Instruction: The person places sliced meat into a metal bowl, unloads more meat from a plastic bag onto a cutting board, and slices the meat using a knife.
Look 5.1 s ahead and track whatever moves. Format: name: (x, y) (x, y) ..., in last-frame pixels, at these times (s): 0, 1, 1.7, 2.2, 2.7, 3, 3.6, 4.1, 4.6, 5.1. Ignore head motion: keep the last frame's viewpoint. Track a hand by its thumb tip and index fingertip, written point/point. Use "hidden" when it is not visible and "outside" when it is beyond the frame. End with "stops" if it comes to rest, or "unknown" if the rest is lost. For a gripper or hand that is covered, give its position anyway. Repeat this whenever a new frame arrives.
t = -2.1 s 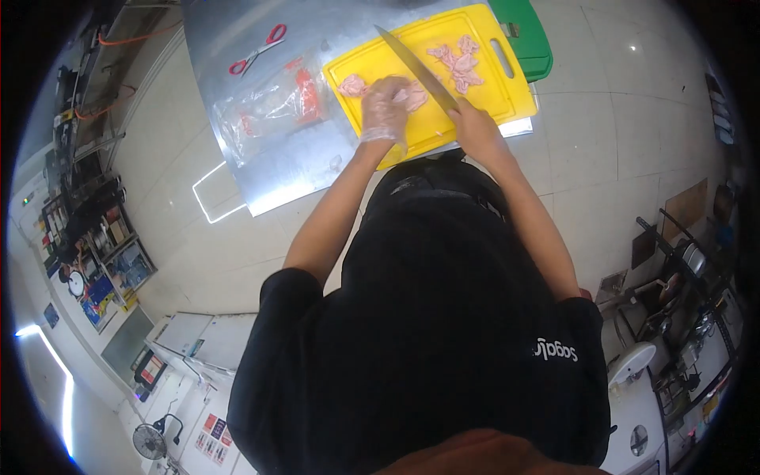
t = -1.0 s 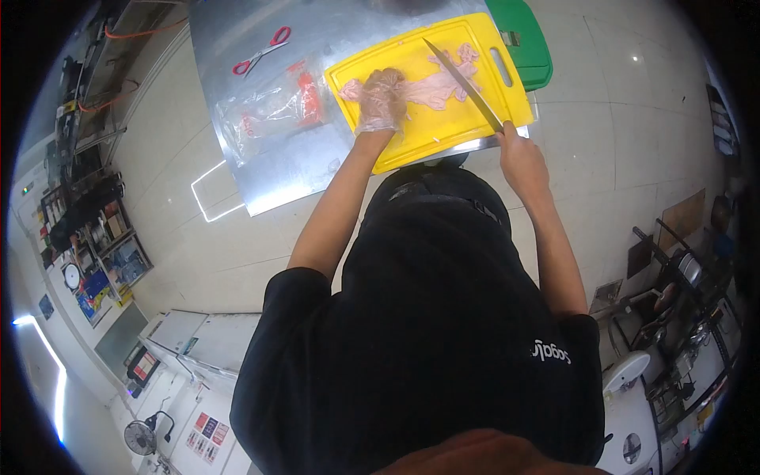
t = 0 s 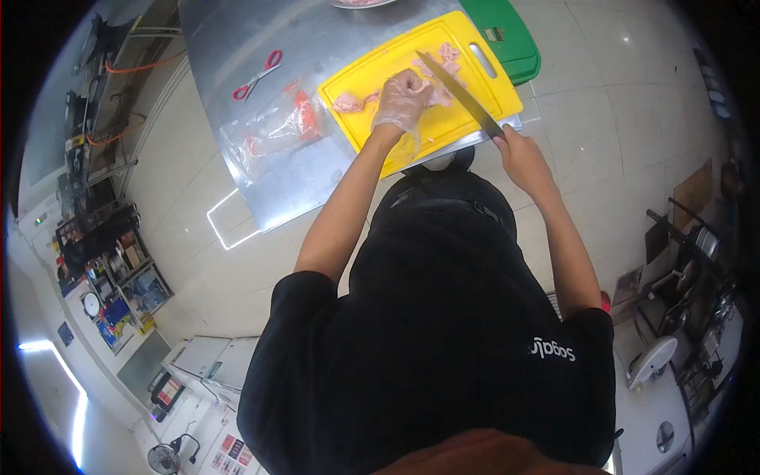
large kitchen knife: (464, 97) (395, 71) (471, 79) (432, 90) (430, 103) (419, 112) (377, 80) (416, 95) (400, 84) (442, 91)
piece of raw pink meat: (348, 103) (348, 103) (353, 102) (384, 107) (394, 108) (392, 108) (394, 104) (393, 104) (395, 111) (397, 92)
strip of raw pink meat: (436, 91) (410, 97) hidden hidden hidden hidden hidden hidden hidden hidden
left hand: (434, 86)/(424, 94) (416, 105)/(407, 104) (369, 101)/(363, 85) (411, 110)/(396, 85) (402, 110)/(389, 108) (387, 109)/(382, 109) (403, 107)/(396, 101) (404, 99)/(396, 104) (395, 102)/(388, 100) (399, 116)/(378, 104)
right hand: (499, 138)/(505, 136) (428, 111)/(435, 107) (494, 128)/(501, 128) (467, 132)/(476, 130) (471, 137)/(480, 138) (466, 148)/(473, 148) (418, 113)/(426, 110) (457, 136)/(464, 135) (434, 115)/(440, 111) (472, 134)/(476, 133)

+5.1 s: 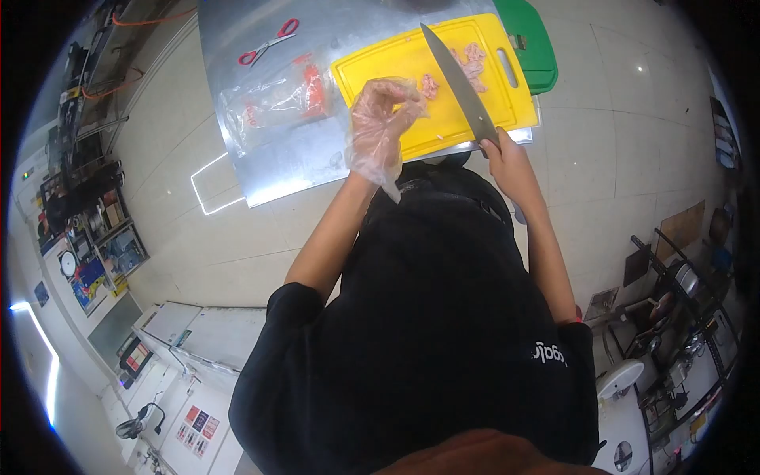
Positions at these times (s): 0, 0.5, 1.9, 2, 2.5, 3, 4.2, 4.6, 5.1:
large kitchen knife: (463, 91) (469, 86) (512, 79) (515, 78) (520, 83) (493, 84) (473, 97) (499, 87) (509, 91)
piece of raw pink meat: (429, 88) (429, 88) (449, 65) (454, 63) hidden hidden (399, 97) stops
left hand: (422, 112)/(402, 95) (421, 120)/(408, 101) (455, 67)/(454, 74) (459, 60)/(458, 66) (486, 66)/(490, 72) (455, 86)/(446, 76) (413, 40)/(425, 30) (435, 42)/(439, 24) (418, 57)/(417, 36)
right hand: (485, 140)/(489, 140) (492, 139)/(495, 135) (527, 135)/(529, 135) (529, 135)/(531, 135) (530, 139)/(533, 136) (512, 137)/(514, 141) (504, 139)/(509, 143) (521, 139)/(523, 139) (525, 142)/(528, 142)

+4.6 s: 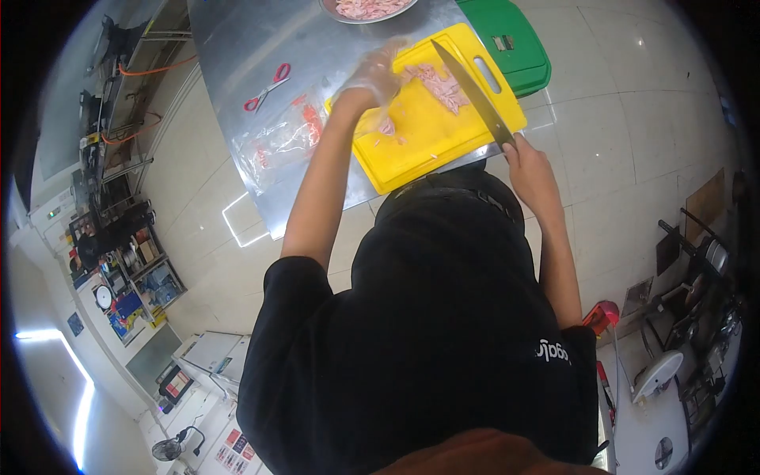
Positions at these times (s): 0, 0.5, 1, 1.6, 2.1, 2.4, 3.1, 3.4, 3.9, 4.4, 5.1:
large kitchen knife: (477, 97) (490, 99) (450, 98) (456, 104) (450, 103) (449, 106) (450, 112) (443, 111) (451, 121) (429, 120) (430, 113)
piece of raw pink meat: (387, 126) (387, 126) (381, 124) (385, 123) (386, 116) (378, 115) (392, 110) (393, 112) (401, 123) (394, 120) (404, 115)
left hand: (407, 67)/(409, 47) (397, 84)/(392, 63) (389, 119)/(389, 110) (388, 115)/(393, 114) (396, 112)/(389, 94) (374, 110)/(358, 91) (400, 109)/(391, 103) (401, 110)/(392, 109) (407, 132)/(405, 124) (376, 129)/(375, 120) (409, 120)/(406, 112)
right hand: (507, 145)/(512, 145) (514, 147)/(519, 147) (484, 146)/(493, 144) (488, 155)/(494, 152) (485, 152)/(494, 153) (485, 154)/(493, 154) (483, 157)/(492, 159) (478, 155)/(488, 157) (489, 165)/(497, 165) (473, 164)/(483, 167) (468, 157)/(477, 160)

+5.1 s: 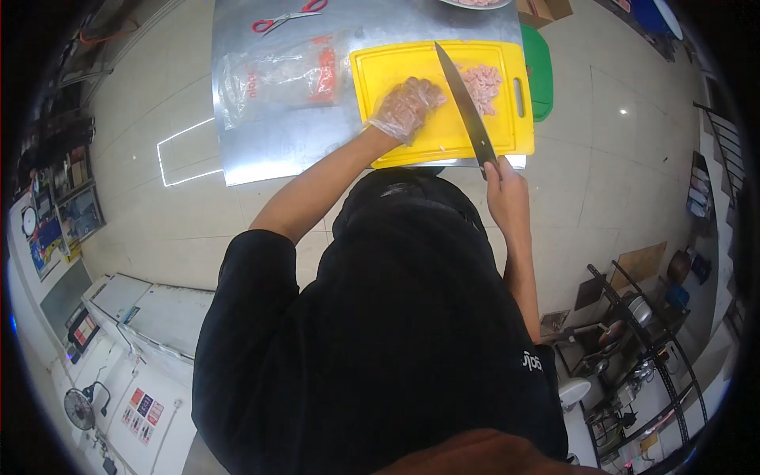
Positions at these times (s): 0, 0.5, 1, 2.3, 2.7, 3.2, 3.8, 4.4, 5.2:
large kitchen knife: (468, 109) (472, 103) (478, 114) (486, 120) (488, 119) (490, 120) (470, 139) (464, 134) (466, 135)
left hand: (440, 106)/(437, 97) (445, 94)/(440, 80) (440, 100)/(444, 83) (453, 87)/(449, 94) (448, 92)/(444, 92) (445, 78)/(433, 72) (440, 99)/(430, 94) (403, 104)/(395, 101) (411, 137)/(414, 126)
right hand: (489, 164)/(493, 169) (492, 160)/(495, 166) (496, 168)/(498, 172) (500, 171)/(501, 176) (502, 171)/(502, 177) (502, 172)/(503, 176) (495, 180)/(498, 184) stops

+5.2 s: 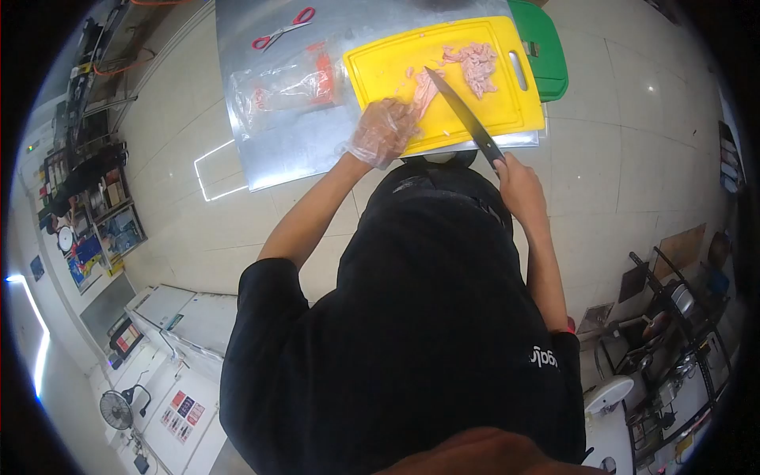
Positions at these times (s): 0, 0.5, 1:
large kitchen knife: (467, 116) (483, 98) (481, 100)
piece of raw pink meat: (423, 93) (436, 76) (436, 85)
left hand: (411, 126)/(413, 115) (445, 74)/(442, 72) (435, 105)/(448, 99)

